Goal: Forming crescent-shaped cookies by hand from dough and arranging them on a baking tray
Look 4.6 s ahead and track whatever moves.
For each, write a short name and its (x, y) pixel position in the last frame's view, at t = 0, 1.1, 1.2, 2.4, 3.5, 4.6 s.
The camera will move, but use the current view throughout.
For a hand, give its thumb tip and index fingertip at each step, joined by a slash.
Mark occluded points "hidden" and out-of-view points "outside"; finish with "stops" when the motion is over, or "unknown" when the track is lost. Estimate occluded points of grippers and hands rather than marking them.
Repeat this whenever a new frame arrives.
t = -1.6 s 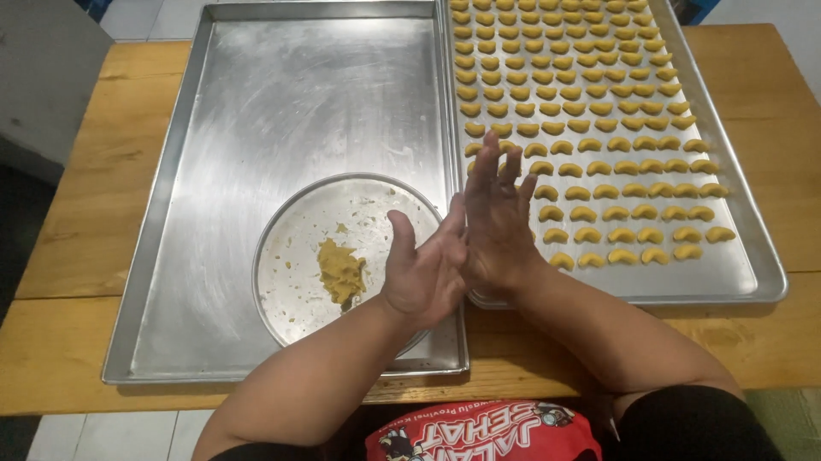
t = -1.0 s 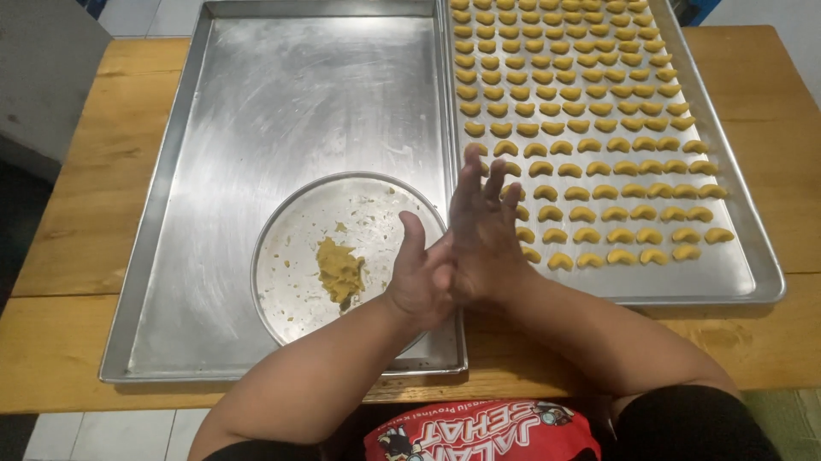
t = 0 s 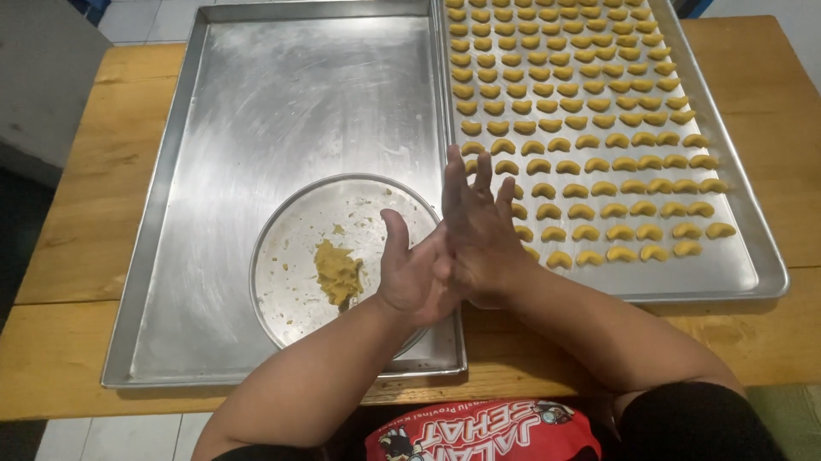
small yellow dough piece shaped into a crescent: hidden hidden hidden hidden (446, 271) (434, 246)
left hand: (371, 203)/(476, 171) (404, 278)/(471, 177) (394, 254)/(473, 166) (396, 228)/(481, 172) (368, 208)/(474, 184) (398, 204)/(443, 178)
right hand: (432, 276)/(444, 166) (409, 382)/(396, 274) (417, 343)/(417, 229) (447, 282)/(475, 180) (469, 255)/(506, 141) (440, 251)/(442, 243)

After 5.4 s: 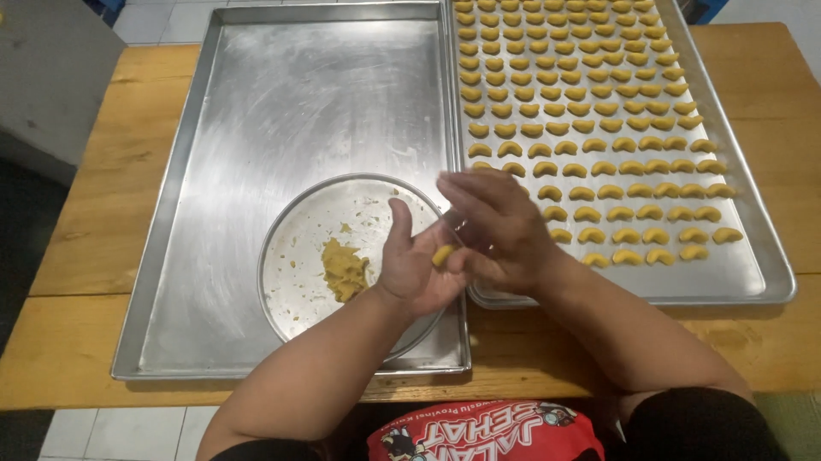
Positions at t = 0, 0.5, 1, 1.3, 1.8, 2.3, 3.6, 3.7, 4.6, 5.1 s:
small yellow dough piece shaped into a crescent: (443, 256) hidden hidden hidden hidden hidden (441, 241) (441, 240) (561, 280) (539, 280)
left hand: (383, 204)/(478, 196) (406, 201)/(489, 204) (403, 202)/(492, 201) (406, 257)/(504, 209) (385, 229)/(484, 184) (388, 225)/(478, 180) (406, 213)/(431, 176) (407, 217)/(425, 178) (503, 260)/(509, 223) (502, 260)/(503, 222)
right hand: (449, 273)/(438, 186) (430, 322)/(435, 196) (418, 379)/(399, 265) (434, 320)/(452, 202) (422, 339)/(438, 226) (414, 343)/(424, 220) (438, 248)/(442, 240) (440, 246)/(442, 238) (562, 285)/(563, 270) (542, 289)/(538, 271)

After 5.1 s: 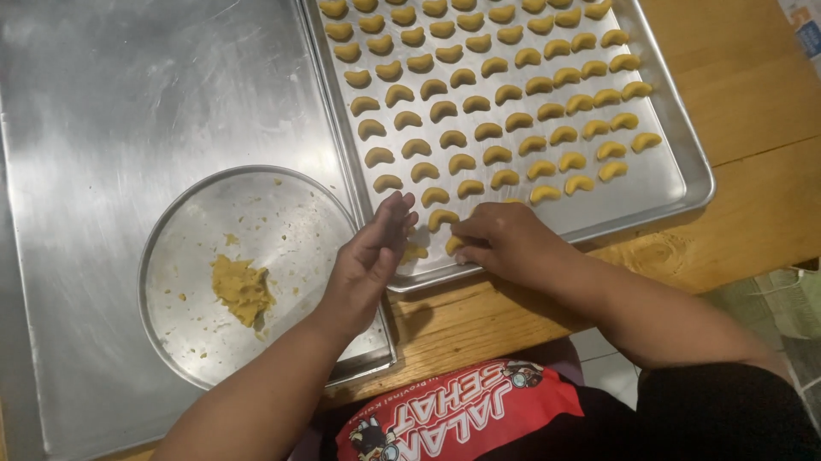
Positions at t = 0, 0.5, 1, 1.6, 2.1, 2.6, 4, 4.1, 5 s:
large lump of yellow dough: (241, 289) (241, 289) (241, 289) (241, 298) (245, 287) (242, 296) (290, 303) (282, 298) (260, 353)
left hand: (391, 252)/(396, 196) (419, 264)/(427, 220) (309, 238)/(331, 185) (105, 233)/(139, 203) (104, 230)/(147, 204) (95, 229)/(126, 223) (93, 230)/(135, 228) (96, 231)/(136, 229) (77, 235)/(126, 230)
right hand: (459, 253)/(454, 233) (479, 248)/(476, 237) (481, 247)/(475, 224) (255, 308)/(189, 299) (262, 285)/(260, 284) (234, 340)/(205, 286) (289, 318)/(274, 304) (269, 322)/(264, 296) (283, 358)/(235, 358)

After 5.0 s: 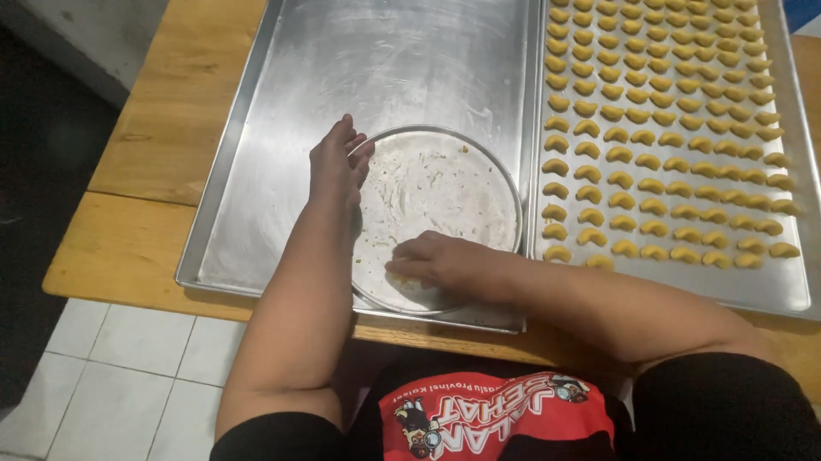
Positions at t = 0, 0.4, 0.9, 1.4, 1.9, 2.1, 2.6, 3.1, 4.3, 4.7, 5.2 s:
large lump of yellow dough: (405, 275) (447, 201) (444, 228) (448, 227) (443, 225) (442, 224) (448, 221) (456, 217) stops
left hand: (349, 116)/(351, 133) (355, 117)/(354, 132) (364, 114)/(355, 125) (389, 117)/(377, 121) (416, 135)/(415, 132) (426, 137)/(424, 136) (490, 134)/(520, 151) (476, 233)/(473, 142) (475, 287)/(508, 172) (482, 279)/(522, 156) (485, 308)/(496, 171)
right hand: (419, 289)/(386, 270) (458, 228)/(439, 190) (461, 241)/(456, 239) (466, 219)/(458, 208) (464, 242)/(457, 226) (462, 239)/(457, 230) (493, 204)/(476, 198) (506, 212)/(502, 136) (480, 242)/(536, 142) (497, 258)/(551, 146) (497, 252)/(549, 151)

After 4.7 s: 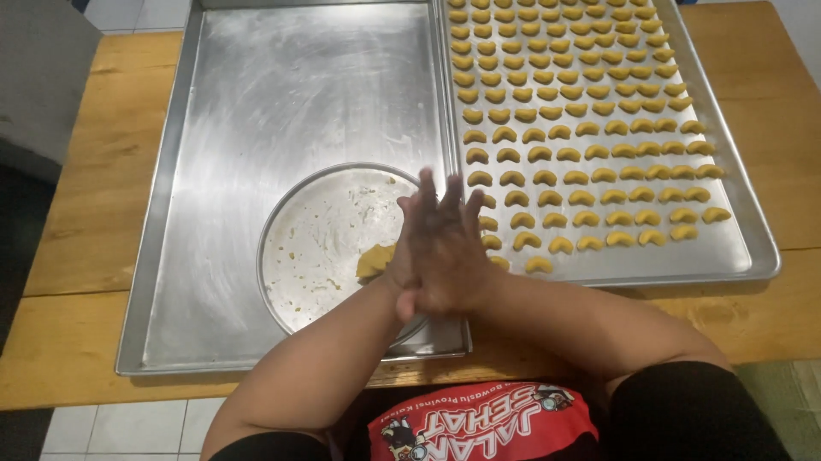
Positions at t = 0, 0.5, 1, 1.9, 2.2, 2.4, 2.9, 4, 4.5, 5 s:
left hand: (395, 326)/(407, 199) (405, 354)/(391, 215) (379, 200)/(482, 191) (353, 198)/(442, 182) (366, 192)/(453, 179) (365, 205)/(468, 176) (374, 203)/(477, 191) (363, 193)/(429, 191) (351, 201)/(437, 181) (364, 209)/(457, 171)
right hand: (411, 299)/(435, 182) (418, 289)/(444, 183) (399, 326)/(411, 214) (413, 240)/(444, 161) (404, 340)/(410, 218) (434, 243)/(467, 138) (414, 261)/(452, 143) (399, 331)/(404, 214) (452, 224)/(452, 135) (430, 241)/(457, 137)

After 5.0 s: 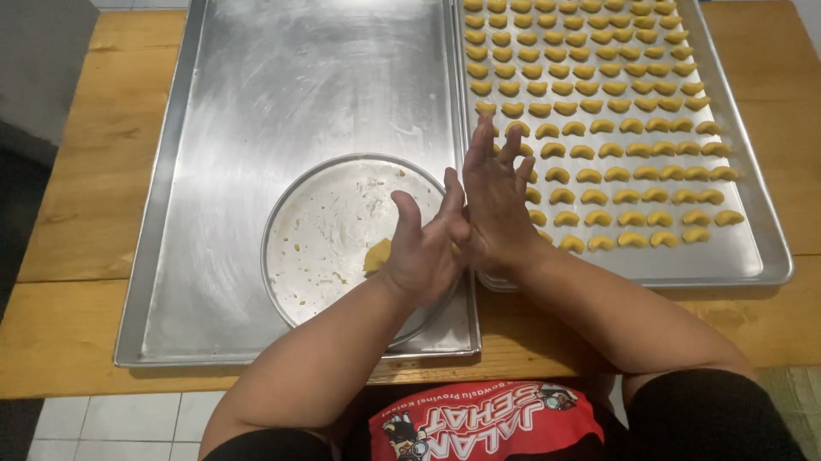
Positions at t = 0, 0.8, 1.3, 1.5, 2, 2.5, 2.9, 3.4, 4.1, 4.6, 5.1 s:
small yellow dough piece shaped into a crescent: (455, 248) (453, 248) hidden hidden hidden hidden (459, 238) (469, 252) (563, 277) (613, 268) (581, 264)
left hand: (378, 201)/(473, 165) (384, 223)/(472, 160) (390, 208)/(501, 186) (396, 200)/(491, 170) (396, 210)/(482, 187) (396, 203)/(492, 172) (380, 195)/(482, 179) (383, 200)/(469, 175) (545, 244)/(535, 209) (594, 206)/(556, 181) (547, 192)/(526, 174)
right hand: (444, 236)/(476, 130) (426, 261)/(469, 155) (441, 237)/(495, 138) (425, 311)/(462, 185) (423, 327)/(451, 198) (423, 325)/(451, 197) (470, 214)/(528, 107) (463, 270)/(465, 240) (565, 278)/(561, 264) (613, 272)/(616, 256) (588, 266)/(588, 255)

